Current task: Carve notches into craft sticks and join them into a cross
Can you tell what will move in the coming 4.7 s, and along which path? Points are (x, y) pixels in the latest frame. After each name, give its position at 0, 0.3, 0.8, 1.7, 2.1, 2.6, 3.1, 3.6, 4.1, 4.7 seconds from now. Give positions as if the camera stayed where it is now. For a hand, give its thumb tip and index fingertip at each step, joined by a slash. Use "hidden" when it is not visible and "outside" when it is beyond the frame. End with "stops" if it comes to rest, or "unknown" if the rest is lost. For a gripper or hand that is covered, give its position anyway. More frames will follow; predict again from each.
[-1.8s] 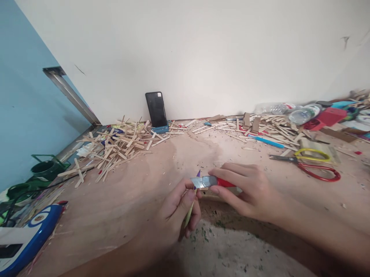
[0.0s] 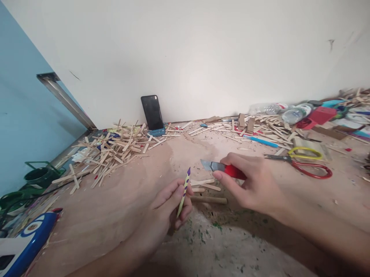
red utility knife: (227, 169) (216, 184) (214, 186) (214, 187) (214, 185) (214, 184) (226, 171) (214, 186) stops
light green pencil with purple tip: (183, 198) (184, 203) (188, 207) stops
left hand: (190, 181)/(190, 195) (192, 184)/(190, 198) (196, 187)/(193, 203) (195, 192)/(196, 206) (195, 193)/(194, 204) (195, 191)/(192, 206) (196, 192)/(192, 209) (197, 191)/(193, 202) (197, 195)/(192, 201) (195, 196)/(191, 202)
right hand: (215, 170)/(222, 176) (205, 188)/(212, 188) (204, 189)/(211, 189) (202, 193)/(211, 193) (203, 190)/(210, 190) (203, 189)/(212, 189) (213, 171)/(220, 178) (203, 189)/(214, 193) (202, 191)/(212, 194) (202, 188)/(211, 191)

